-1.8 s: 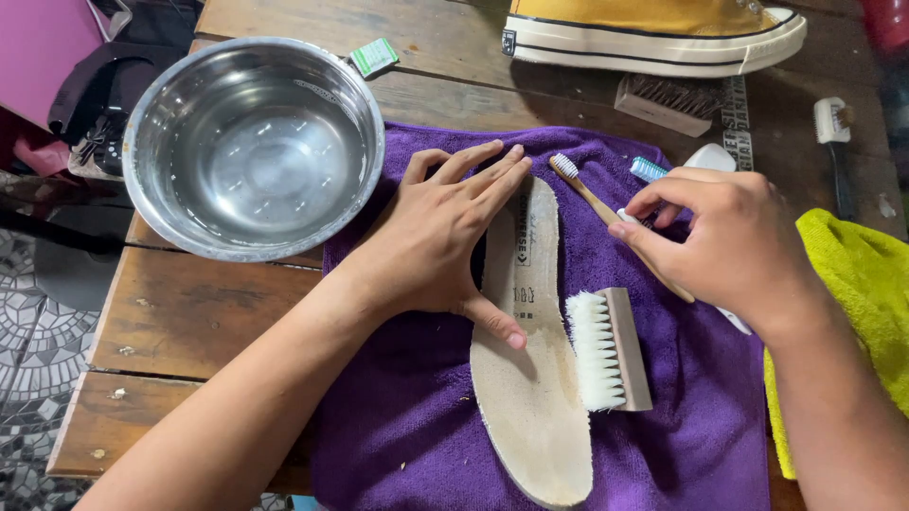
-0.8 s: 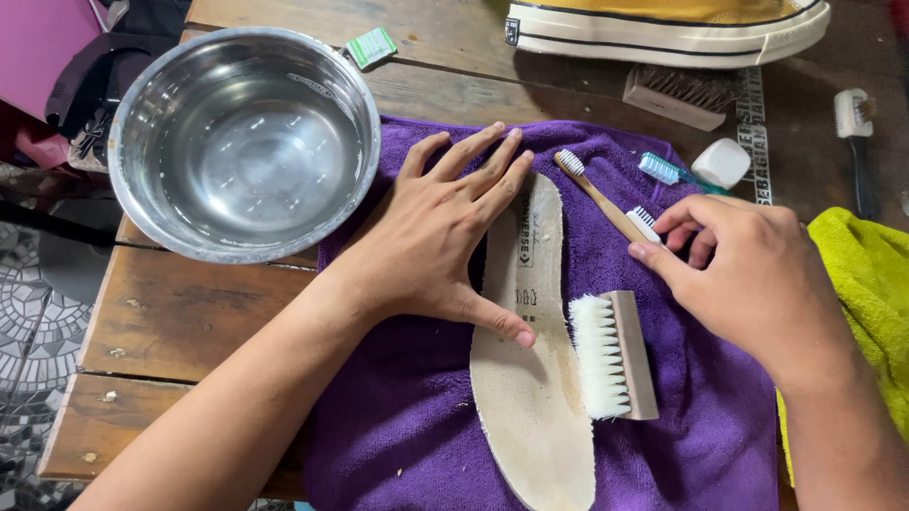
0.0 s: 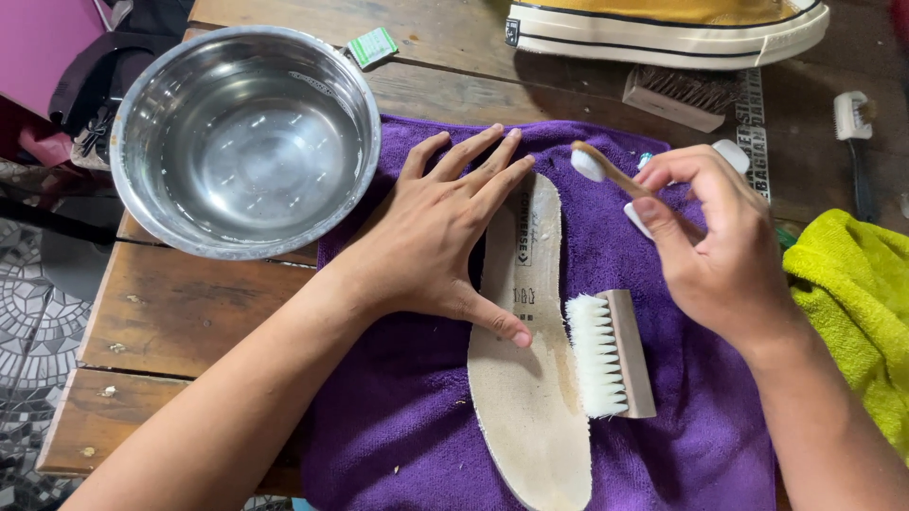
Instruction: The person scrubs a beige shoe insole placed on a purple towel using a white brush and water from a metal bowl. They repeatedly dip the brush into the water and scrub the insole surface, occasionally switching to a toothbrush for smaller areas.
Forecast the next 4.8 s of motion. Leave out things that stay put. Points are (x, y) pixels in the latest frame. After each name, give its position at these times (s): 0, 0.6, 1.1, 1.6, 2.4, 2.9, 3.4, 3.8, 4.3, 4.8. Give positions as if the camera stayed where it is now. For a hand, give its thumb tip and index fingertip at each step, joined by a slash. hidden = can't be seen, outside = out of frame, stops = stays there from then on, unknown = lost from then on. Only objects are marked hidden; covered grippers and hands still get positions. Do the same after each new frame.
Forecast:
wooden scrub brush with white bristles: (612, 355) (612, 355) (612, 355) (612, 355) (612, 355) (612, 355) (601, 342) (575, 328) (586, 327) (559, 224)
bamboo toothbrush: (643, 196) (637, 219) (637, 212) (631, 229) (621, 253) (684, 216) (722, 212) stops
right hand: (639, 194)/(649, 190) (609, 215)/(623, 219) (609, 209)/(625, 219) (602, 228)/(625, 235) (590, 256)/(613, 265) (663, 309)/(676, 253) (639, 400)/(596, 279) (603, 376)/(617, 304) (595, 415)/(606, 305) (557, 287)/(557, 183)

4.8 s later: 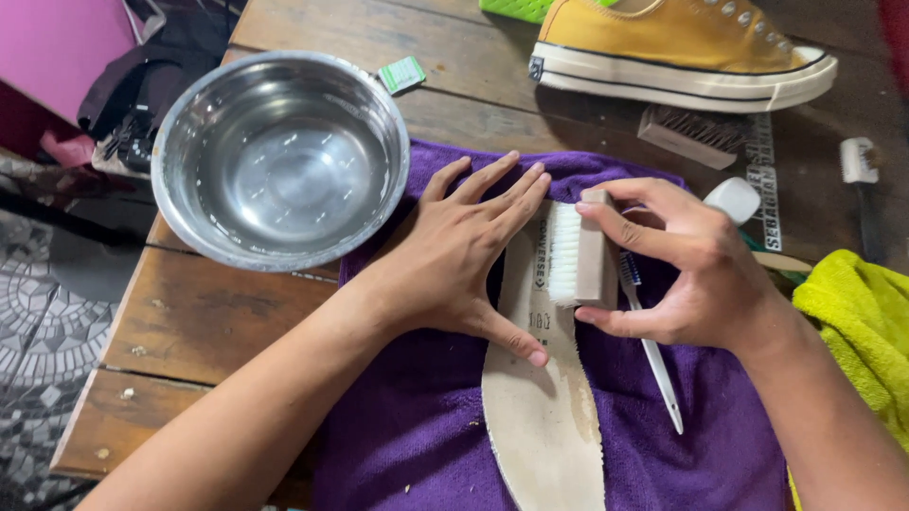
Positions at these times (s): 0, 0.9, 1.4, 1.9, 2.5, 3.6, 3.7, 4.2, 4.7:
wooden scrub brush with white bristles: (581, 253) (582, 252) (585, 293) (589, 254) (593, 287) (582, 254) (587, 275) (584, 257) (584, 249)
right hand: (575, 314)/(580, 213) (575, 311)/(580, 222) (583, 361)/(577, 272) (579, 306)/(585, 224) (587, 342)/(587, 268) (579, 320)/(577, 230) (585, 342)/(575, 249) (579, 318)/(575, 231) (580, 312)/(578, 227)

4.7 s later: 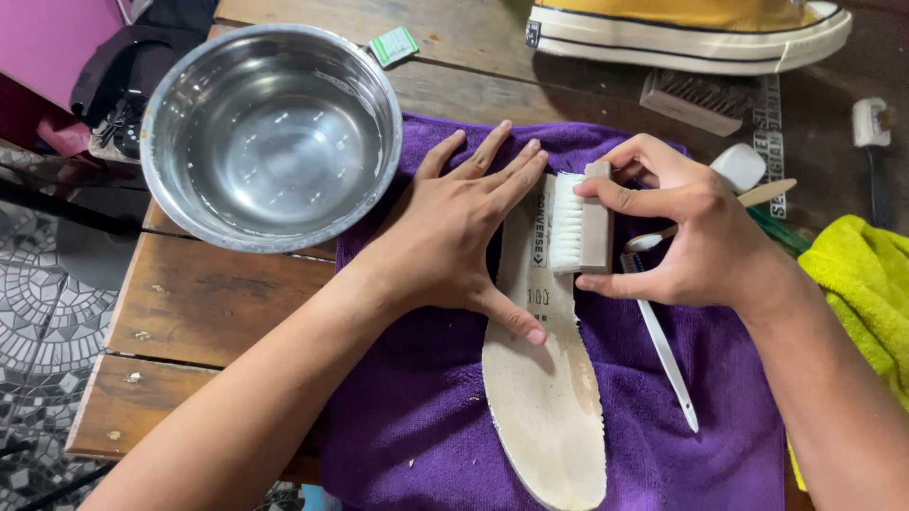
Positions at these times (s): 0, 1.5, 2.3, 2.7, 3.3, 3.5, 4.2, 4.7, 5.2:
wooden scrub brush with white bristles: (581, 221) (610, 222) (312, 136) (315, 142) (319, 136) (343, 126) (363, 141) stops
left hand: (532, 350)/(544, 156) (535, 347)/(547, 153) (540, 361)/(547, 211) (547, 349)/(534, 223) (552, 245)/(531, 204) (549, 234)/(549, 182) (530, 224)/(519, 217) (531, 224)/(524, 211) (528, 224)/(523, 207)
right hand: (578, 285)/(575, 199) (625, 300)/(591, 164) (319, 195)/(289, 95) (323, 198)/(295, 102) (318, 198)/(292, 92) (352, 192)/(323, 84) (367, 205)/(339, 103) (366, 208)/(354, 104) (366, 201)/(353, 105)

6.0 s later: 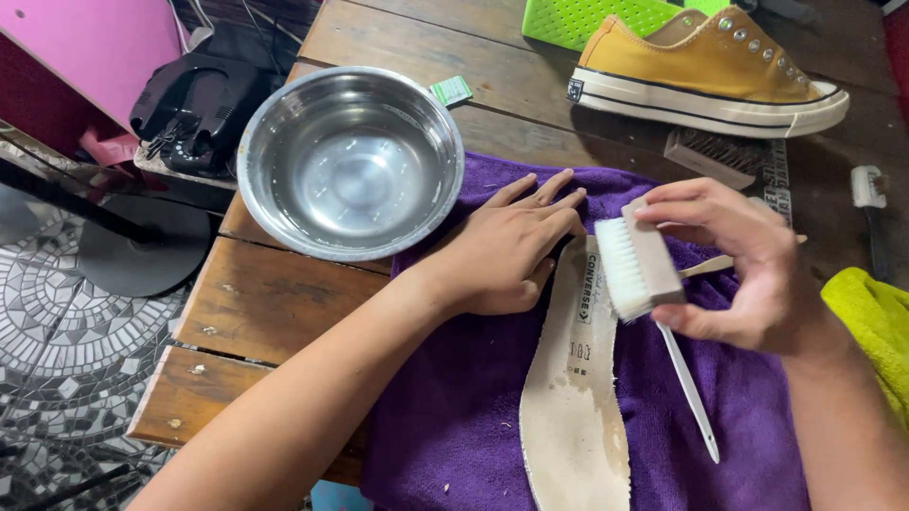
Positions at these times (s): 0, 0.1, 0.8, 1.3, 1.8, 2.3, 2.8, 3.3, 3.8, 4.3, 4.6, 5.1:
wooden scrub brush with white bristles: (638, 263) (613, 275) (598, 293) (594, 276) (599, 265) (578, 319) (593, 299) (616, 273) (597, 330) (626, 282) (628, 282) (611, 300)
left hand: (536, 270)/(576, 238) (542, 265)/(572, 242) (538, 267)/(569, 238) (540, 269)/(567, 242) (539, 268)/(570, 242) (535, 270)/(567, 241) (540, 268)/(567, 242) (548, 269)/(586, 245) (549, 271)/(585, 240) (529, 258)/(576, 237) (525, 267)/(576, 237) (562, 273)/(580, 241)
right hand: (650, 311)/(641, 222) (611, 331)/(612, 236) (585, 351)/(592, 268) (577, 327)/(587, 249) (583, 314)/(603, 241) (565, 388)/(569, 298) (580, 359)/(590, 277) (599, 318)/(624, 247) (589, 395)/(599, 311) (610, 335)/(635, 248) (613, 346)/(631, 240) (595, 356)/(613, 268)

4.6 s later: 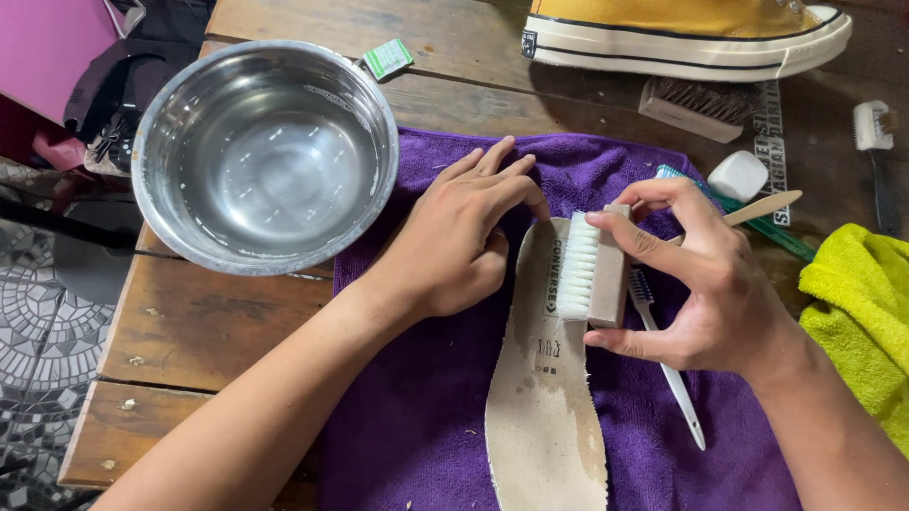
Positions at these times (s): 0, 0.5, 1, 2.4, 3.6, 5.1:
wooden scrub brush with white bristles: (594, 267) (577, 288) (568, 275) (563, 280) (528, 351) (572, 289)
left hand: (481, 256)/(536, 218) (523, 260)/(540, 222) (512, 258)/(542, 222) (518, 259)/(542, 222) (502, 234)/(541, 223) (505, 249)/(539, 224)
right hand: (582, 338)/(594, 219) (563, 349)/(576, 253) (542, 327)/(575, 244) (534, 332)/(567, 254) (503, 426)/(525, 321) (547, 339)/(577, 264)

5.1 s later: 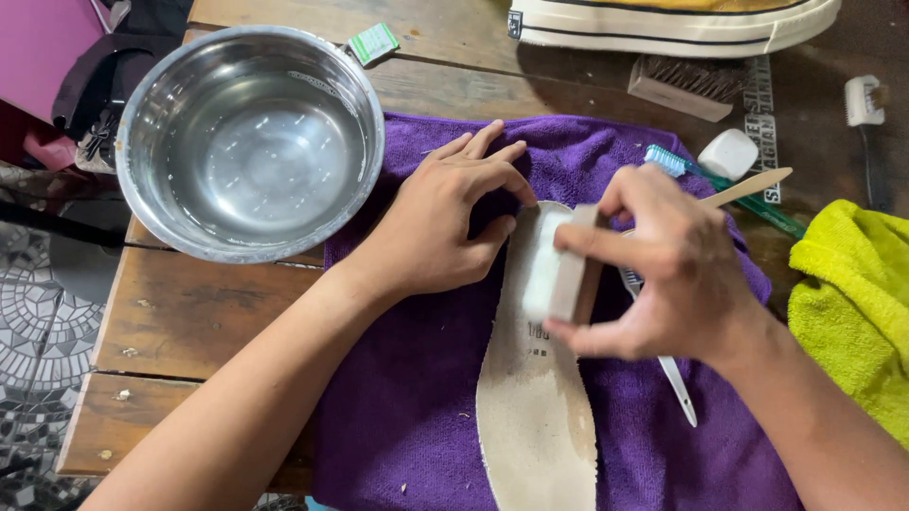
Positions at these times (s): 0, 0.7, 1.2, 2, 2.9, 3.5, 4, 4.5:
wooden scrub brush with white bristles: (562, 270) (578, 255) (561, 307) (585, 265) (568, 287) (587, 258) (615, 237) (598, 248)
left hand: (496, 232)/(529, 206) (497, 232)/(530, 207) (495, 230)/(528, 205) (498, 232)/(528, 203) (495, 234)/(530, 206) (483, 174)/(514, 152) (490, 171)/(535, 165) (525, 295)/(570, 191)
right hand: (539, 321)/(567, 245) (558, 311)/(579, 231) (544, 370)/(559, 283) (567, 315)/(586, 240) (553, 348)/(567, 267) (571, 324)/(587, 231) (591, 306)/(647, 172) (586, 309)/(600, 186)

